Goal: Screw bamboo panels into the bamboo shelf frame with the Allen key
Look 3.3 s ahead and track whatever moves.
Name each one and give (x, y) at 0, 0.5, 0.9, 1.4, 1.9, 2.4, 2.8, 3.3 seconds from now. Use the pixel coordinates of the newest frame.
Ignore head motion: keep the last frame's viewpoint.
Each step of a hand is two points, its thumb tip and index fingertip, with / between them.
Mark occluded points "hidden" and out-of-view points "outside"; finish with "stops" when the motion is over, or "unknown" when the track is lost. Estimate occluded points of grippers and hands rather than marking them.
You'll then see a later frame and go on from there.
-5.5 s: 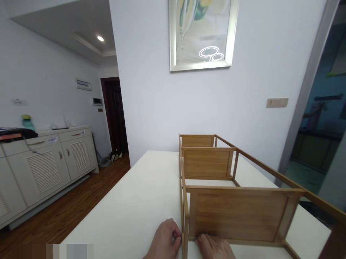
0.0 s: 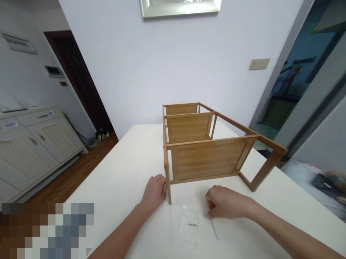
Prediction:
silver L-shaped Allen key: (213, 227) (204, 205) (198, 192) (174, 206) (153, 188) (160, 183) stops
right hand: (211, 214)/(213, 212) (213, 211)/(211, 214) (200, 193)/(200, 193) (163, 206)/(170, 196) (173, 185)/(174, 186) (183, 183)/(170, 175) (181, 188)/(169, 179) (181, 188)/(169, 179)

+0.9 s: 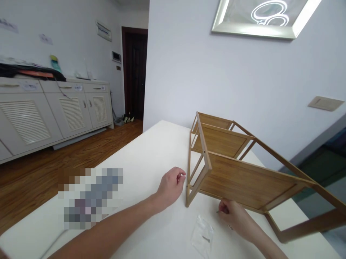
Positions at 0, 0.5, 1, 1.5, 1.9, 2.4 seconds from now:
silver L-shaped Allen key: (219, 212) (196, 213) (174, 186) (180, 184) stops
left hand: (181, 176)/(185, 176) (187, 209)/(192, 213) (171, 183)/(172, 189) (175, 176)/(175, 182) stops
right hand: (222, 214)/(222, 214) (189, 207)/(194, 202) (198, 193)/(197, 193) (201, 195)/(190, 181) (199, 199)/(189, 185) (199, 199)/(189, 185)

